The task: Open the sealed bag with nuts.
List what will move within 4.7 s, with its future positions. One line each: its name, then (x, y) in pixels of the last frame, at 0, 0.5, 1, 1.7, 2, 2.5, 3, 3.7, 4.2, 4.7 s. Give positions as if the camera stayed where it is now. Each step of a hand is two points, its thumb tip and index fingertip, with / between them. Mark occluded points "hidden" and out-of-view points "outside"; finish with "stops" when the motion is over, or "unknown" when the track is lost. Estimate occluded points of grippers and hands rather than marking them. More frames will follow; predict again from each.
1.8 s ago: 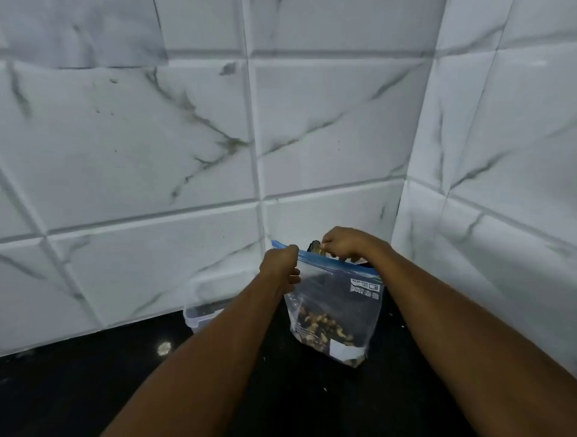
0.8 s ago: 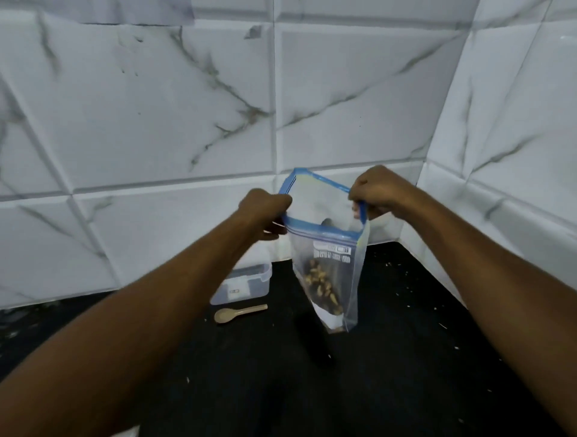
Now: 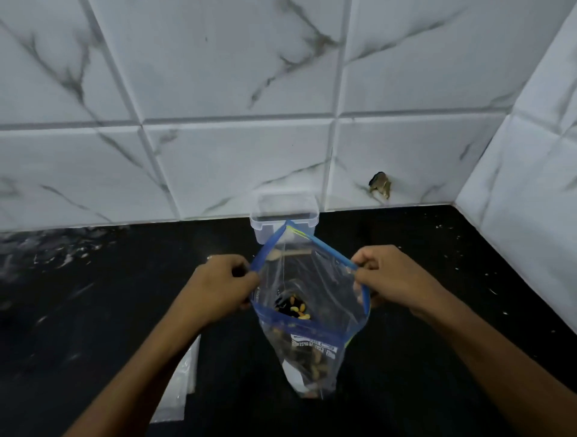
large blue-zip bag of nuts: (308, 311) (302, 317) (295, 333) (288, 324) (282, 331) (285, 310) (295, 331) (303, 304) (307, 306) (303, 304)
left hand: (255, 276)/(253, 285) (239, 259)/(256, 266) (222, 275)/(237, 293) (255, 320)/(265, 313) (254, 325)/(246, 328) (239, 262)/(242, 281) (246, 279)/(235, 287) (264, 278)/(270, 282) (264, 263)/(255, 293) (261, 287)/(269, 281)
right hand: (351, 274)/(345, 272) (332, 253)/(329, 252) (340, 271)/(335, 283) (352, 299)/(357, 287) (338, 300)/(340, 294) (345, 267)/(336, 266) (336, 282)/(334, 285) (321, 248)/(312, 261) (336, 263)/(335, 268) (334, 267)/(327, 273)

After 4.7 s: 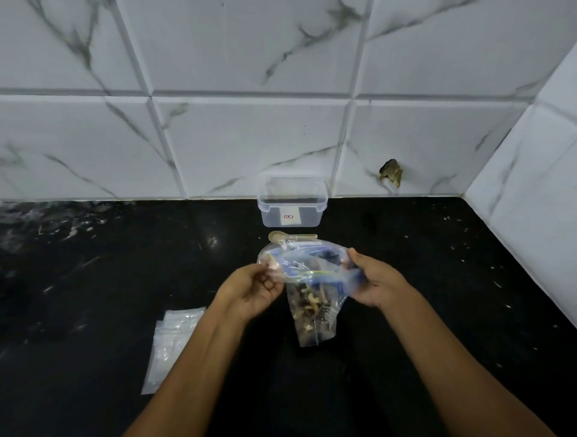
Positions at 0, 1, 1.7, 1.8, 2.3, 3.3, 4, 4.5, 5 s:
large blue-zip bag of nuts: (311, 287) (305, 301) (313, 303) (315, 302) (316, 292) (315, 306) (316, 306) (319, 304) (328, 308)
left hand: (270, 267)/(278, 262) (299, 272)/(284, 298) (263, 270)/(268, 283) (263, 263)/(251, 280) (273, 279)/(281, 276) (289, 277)/(288, 280) (300, 283)/(293, 282) (297, 282)/(290, 264) (301, 281)/(290, 267)
right hand: (343, 251)/(336, 257) (312, 255)/(304, 263) (359, 281)/(350, 287) (356, 264)/(353, 271) (336, 257)/(330, 270) (358, 295)/(351, 286) (341, 303)/(338, 292) (352, 294)/(349, 289) (350, 290)/(369, 288)

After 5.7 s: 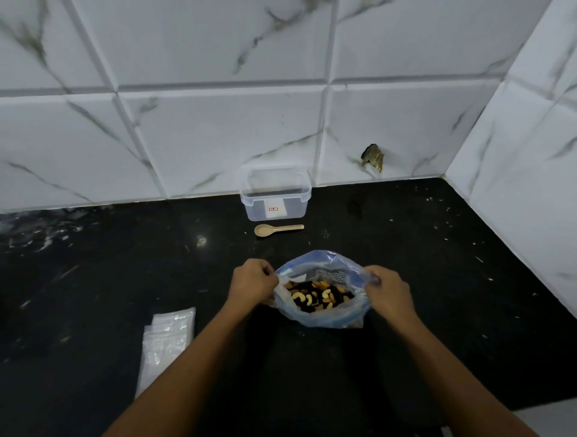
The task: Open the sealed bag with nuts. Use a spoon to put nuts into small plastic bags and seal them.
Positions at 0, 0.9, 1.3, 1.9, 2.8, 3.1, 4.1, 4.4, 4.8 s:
large blue-zip bag of nuts: (321, 291) (333, 309) stops
small clear zip bag: (162, 350) (162, 350) (162, 350) (158, 359) (147, 317) (189, 272) (266, 272) (261, 272) (254, 268)
left hand: (277, 276)/(278, 274) (248, 278)/(247, 282) (136, 341)/(128, 337) (153, 375)/(135, 381) (147, 295)/(161, 309) (194, 274)/(207, 281) (291, 298)/(265, 239) (284, 285)/(267, 252) (274, 281)/(256, 247)
right hand: (364, 280)/(357, 275) (365, 275)/(370, 258) (263, 272)/(262, 263) (172, 345)/(177, 327) (167, 302)/(165, 304) (204, 276)/(204, 276) (276, 267)/(276, 273) (277, 261)/(277, 271) (287, 219)/(286, 222)

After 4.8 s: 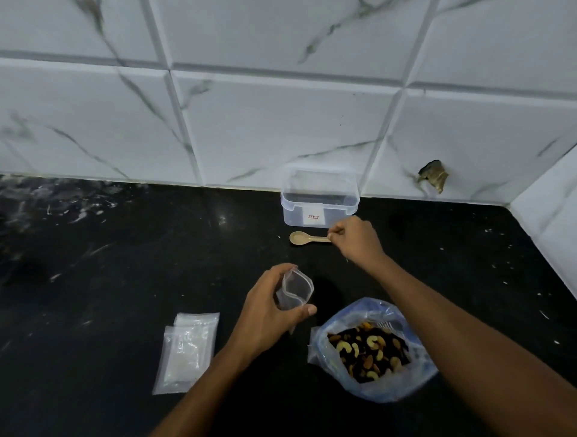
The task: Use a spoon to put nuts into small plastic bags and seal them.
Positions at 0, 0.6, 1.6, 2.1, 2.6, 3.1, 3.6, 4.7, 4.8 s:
small clear zip bag: (294, 293) (292, 295) (323, 368) (335, 369) (332, 350) (334, 341) (327, 348) (333, 345) (333, 345)
small wooden spoon: (312, 239) (311, 240) (398, 336) (370, 344) (394, 335) (344, 332) (403, 340) (375, 343) (377, 342)
left hand: (312, 309)/(297, 265) (309, 315)/(293, 268) (341, 396)/(332, 334) (356, 396)/(343, 337) (353, 371)/(336, 316) (356, 361)/(337, 315) (349, 366)/(334, 319) stops
right hand: (331, 235)/(328, 237) (322, 239)/(324, 240) (407, 357)/(403, 335) (386, 341)/(375, 342) (425, 342)/(412, 341) (359, 353)/(349, 332) (429, 336)/(420, 339) (400, 347)/(391, 344) (410, 348)/(400, 345)

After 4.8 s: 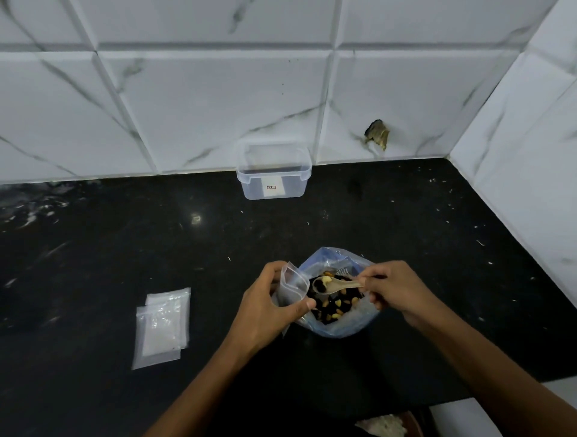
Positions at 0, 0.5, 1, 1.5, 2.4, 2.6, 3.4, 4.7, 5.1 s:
small wooden spoon: (338, 286) (318, 275) (337, 247) (326, 293) (349, 273) (337, 265) (346, 265) (345, 291) (339, 269)
right hand: (363, 282)/(354, 281) (334, 264)/(326, 270) (359, 245)/(354, 247) (342, 284)/(337, 293) (372, 266)/(362, 270) (358, 256)/(349, 260) (365, 251)/(357, 255) (365, 285)/(359, 287) (365, 262)/(355, 265)

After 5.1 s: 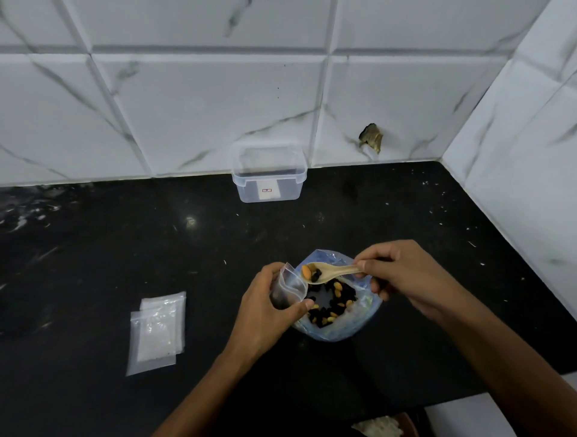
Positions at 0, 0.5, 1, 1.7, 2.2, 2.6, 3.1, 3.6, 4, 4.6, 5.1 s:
small clear zip bag: (288, 287) (287, 286) (273, 285) (279, 281) (279, 256) (273, 259) (271, 259) (269, 258) (271, 260) (273, 259) (253, 256)
small wooden spoon: (335, 271) (299, 279) (341, 275) (324, 301) (338, 302) stops
left hand: (310, 305)/(289, 264) (310, 301)/(289, 265) (298, 295)/(276, 265) (308, 292)/(279, 257) (270, 256)/(267, 238) (266, 245)/(271, 246) (266, 249)/(269, 240) (268, 241)/(271, 243) (277, 242)/(279, 242) (253, 245)/(256, 245) (229, 245)/(233, 246)
right hand: (361, 264)/(351, 268) (308, 289)/(307, 284) (365, 271)/(355, 271) (320, 288)/(320, 280) (292, 244)/(280, 245) (278, 248)/(275, 251) (290, 243)/(284, 246) (290, 242)/(285, 243) (287, 244)/(280, 243) (291, 242)/(285, 242) (271, 240)/(266, 243)

